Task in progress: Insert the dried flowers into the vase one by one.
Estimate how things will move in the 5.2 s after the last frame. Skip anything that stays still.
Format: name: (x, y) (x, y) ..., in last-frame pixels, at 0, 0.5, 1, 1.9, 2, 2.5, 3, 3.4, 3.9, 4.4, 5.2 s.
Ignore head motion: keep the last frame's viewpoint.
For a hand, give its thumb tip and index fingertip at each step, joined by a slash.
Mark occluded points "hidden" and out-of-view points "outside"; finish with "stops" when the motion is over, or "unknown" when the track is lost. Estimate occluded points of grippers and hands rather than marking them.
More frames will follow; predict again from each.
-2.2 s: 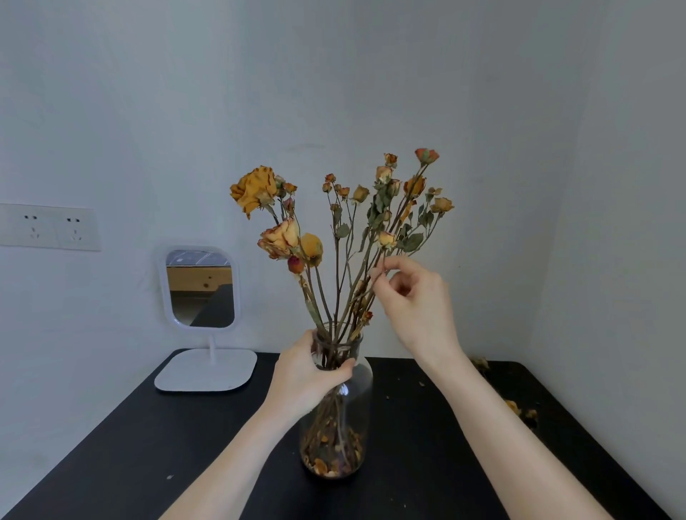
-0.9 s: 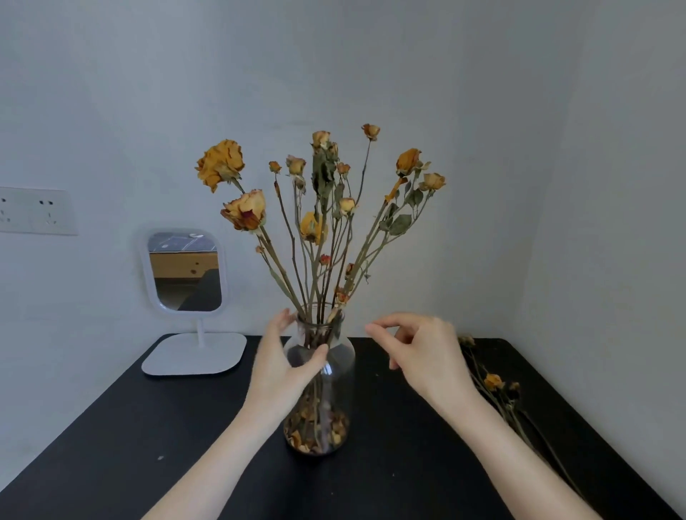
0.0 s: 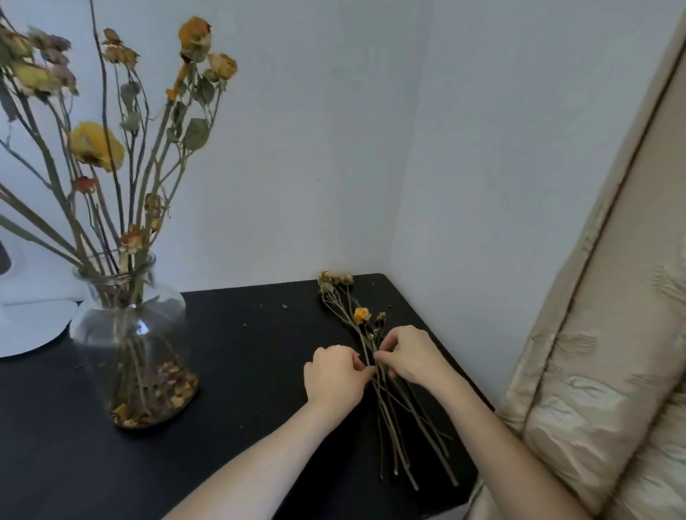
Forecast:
long-stemmed pale cream dried rose: (372, 370) (361, 372) (294, 360) (173, 261) (68, 218) hidden hidden outside outside outside outside
yellow dried rose with curved stem: (384, 381) (382, 379) (378, 385) (356, 341) (341, 327) (298, 318) (303, 324) (293, 328) (295, 323) (288, 291) (190, 188)
left hand: (374, 362)/(364, 378) (366, 357)/(359, 376) (303, 351)/(307, 362) (246, 351)/(252, 347) (217, 349)/(218, 349) outside outside (63, 203)/(66, 192) (78, 195)/(73, 180) (110, 281)/(84, 272) (153, 294)/(105, 258)
right hand: (372, 351)/(378, 354) (374, 355)/(377, 358) (367, 371)/(379, 368) (345, 317)/(349, 345) (334, 307)/(334, 337) (288, 298)/(286, 309) (292, 305)/(293, 311) (284, 310)/(284, 315) (283, 310)/(285, 313) (274, 289)/(276, 287) (159, 189)/(154, 189)

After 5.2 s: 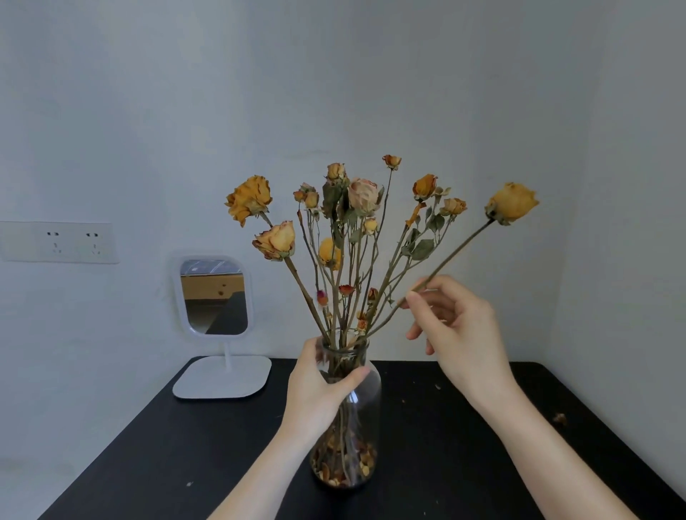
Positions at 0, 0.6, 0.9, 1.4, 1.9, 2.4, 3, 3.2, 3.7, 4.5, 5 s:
yellow dried rose with curved stem: (418, 289) (380, 320) (375, 320) (358, 330) (349, 342) (337, 348) stops
small yellow bud on thin stem: (588, 510) (588, 510) (588, 510) (588, 510) (588, 510) (588, 510) outside outside (581, 512) (507, 416) (342, 306)
short dried stem with tiny dark buds: hidden hidden hidden hidden hidden outside outside outside (619, 511) (590, 452) (516, 432)
left hand: (370, 368)/(339, 336) (371, 369)/(344, 338) (371, 370)/(341, 334) (369, 370)/(343, 337) (370, 370)/(345, 336) (496, 499)/(489, 494) (560, 476)/(544, 485) (557, 471)/(537, 479) (546, 462)/(541, 481) (480, 376)/(488, 380) (314, 272)/(322, 272)
right hand: (408, 294)/(404, 293) (364, 308)/(374, 300) (365, 308)/(374, 315) (349, 321)/(361, 331) (351, 337)/(357, 322) (554, 417)/(556, 414) (558, 467)/(569, 470) (558, 467)/(570, 479) (572, 455)/(581, 476) (558, 398)/(554, 411) (491, 383)/(488, 389)

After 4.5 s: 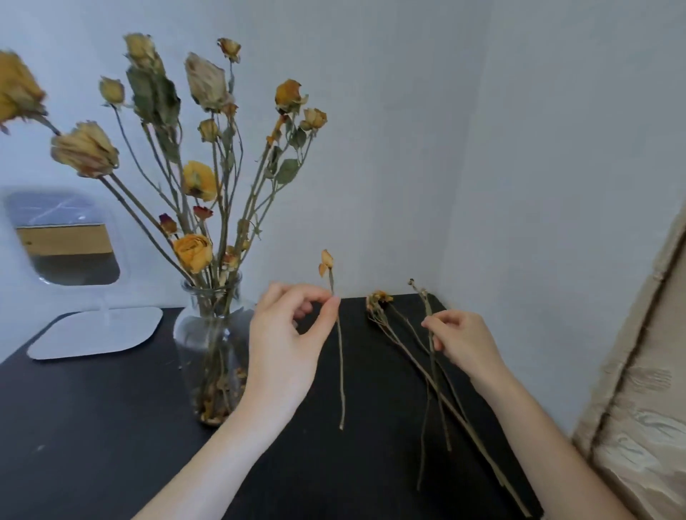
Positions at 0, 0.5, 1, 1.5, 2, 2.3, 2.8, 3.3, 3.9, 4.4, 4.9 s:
clear glass vase: (217, 354) (217, 354) (217, 354) (217, 354) (217, 354) (225, 356) (221, 363) (221, 364) (215, 372) (206, 371) (207, 371)
small yellow bud on thin stem: (339, 332) (28, 196) (80, 234) (145, 274) (136, 285) (136, 285) (136, 285) (136, 285) hidden hidden hidden
short dried stem with tiny dark buds: (433, 359) (370, 349) (373, 352) (365, 356) (364, 355) (337, 289) (295, 216) (232, 197) (158, 219) (167, 263) (165, 291)
left hand: (337, 301)/(340, 303) (88, 178)/(92, 176) (119, 229)/(122, 223) (186, 265)/(190, 254) (202, 300)/(177, 292) (244, 296)/(177, 268) (232, 315)/(194, 277) (242, 310)/(198, 264) (233, 318)/(188, 262) (235, 316)/(189, 262) (226, 319)/(186, 268)
right hand: (424, 318)/(420, 329) (366, 310)/(364, 316) (372, 312)/(369, 315) (363, 314)/(360, 317) (362, 313)/(359, 315) (358, 271)/(350, 272) (346, 215)/(333, 216) (299, 209)/(284, 209) (215, 236)/(210, 237) (195, 270)/(199, 267) (191, 288)/(213, 285)

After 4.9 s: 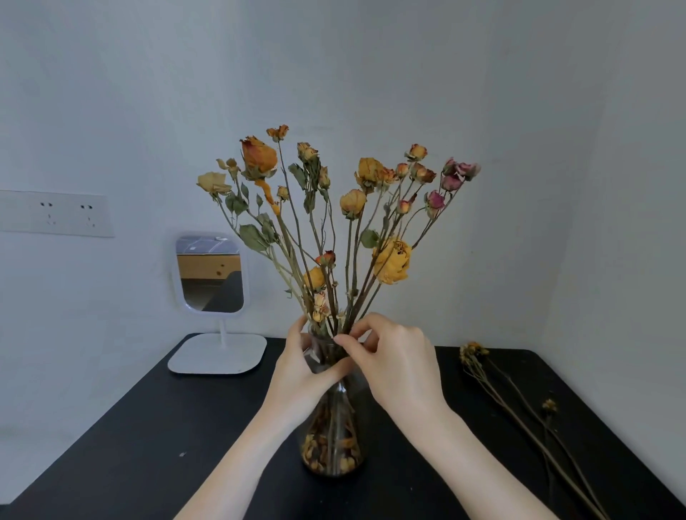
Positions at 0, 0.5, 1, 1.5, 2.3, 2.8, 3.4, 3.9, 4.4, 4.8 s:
small red dried rose: (549, 450) (549, 450) (549, 450) (581, 486) (503, 445) (309, 341) (305, 274) (340, 317) (342, 325) (337, 307)
branched dried stem with pale blooms: (527, 431) (527, 431) (527, 431) (617, 470) (644, 373) (513, 367) (504, 364) (494, 367) (490, 372) (488, 369)
left hand: (362, 364)/(325, 311) (395, 421)/(374, 375) (556, 471)/(539, 472) (552, 472)/(536, 472) (480, 447)/(475, 451) (315, 380)/(319, 384) (319, 288)/(323, 287) (343, 322)/(344, 314) (362, 295)/(364, 295) (348, 284)/(339, 271)
right hand: (335, 332)/(348, 329) (463, 354)/(470, 365) (576, 451)/(589, 462) (555, 465)/(561, 470) (580, 373)/(582, 373) (485, 359)/(485, 353) (480, 360)/(480, 357) (472, 365)/(474, 363) (468, 368)/(472, 366) (466, 364)/(468, 361)

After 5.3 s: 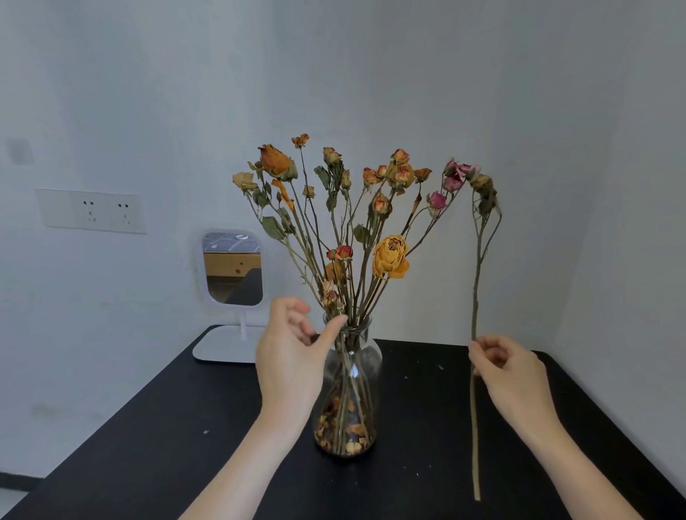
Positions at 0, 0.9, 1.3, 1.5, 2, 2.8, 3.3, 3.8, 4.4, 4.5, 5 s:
branched dried stem with pale blooms: (473, 338) (526, 190) (497, 163) (478, 169) (376, 192) (365, 254) (364, 265) (358, 256) stops
orange dried rose with long wavy stem: (510, 391) (510, 391) (510, 391) (510, 391) (510, 391) (510, 391) (510, 391) (551, 427) (571, 445) (570, 445) (555, 436)
left hand: (345, 317)/(311, 307) (361, 344)/(331, 306) (358, 344)/(317, 296) (353, 346)/(328, 305) (360, 342)/(332, 311) (360, 347)/(334, 314) (360, 349)/(333, 317) stops
right hand: (466, 345)/(468, 340) (454, 232)/(450, 238) (424, 228)/(418, 230) (408, 239)/(400, 238) (354, 240)/(355, 235) (339, 282)/(341, 298) (339, 280)/(343, 296) (501, 361)/(503, 371) (557, 450)/(576, 451) (561, 450)/(575, 452) (554, 441)/(559, 454)

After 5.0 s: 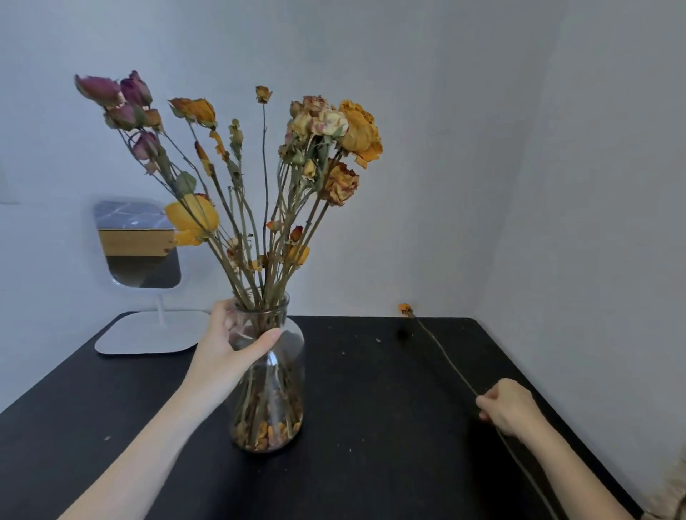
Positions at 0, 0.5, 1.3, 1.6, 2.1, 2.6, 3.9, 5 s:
orange dried rose with long wavy stem: (477, 397) (420, 320) (373, 104) (336, 89) (361, 97) (341, 86) (313, 152) (258, 203)
left hand: (280, 335)/(253, 297) (278, 329)/(264, 302) stops
right hand: (476, 401)/(480, 412) (420, 308)/(411, 304) (362, 197)/(341, 198) (330, 215)/(311, 219) (293, 229)/(296, 240) (284, 230)/(285, 236) (273, 264)/(279, 275) (296, 225)/(297, 232)

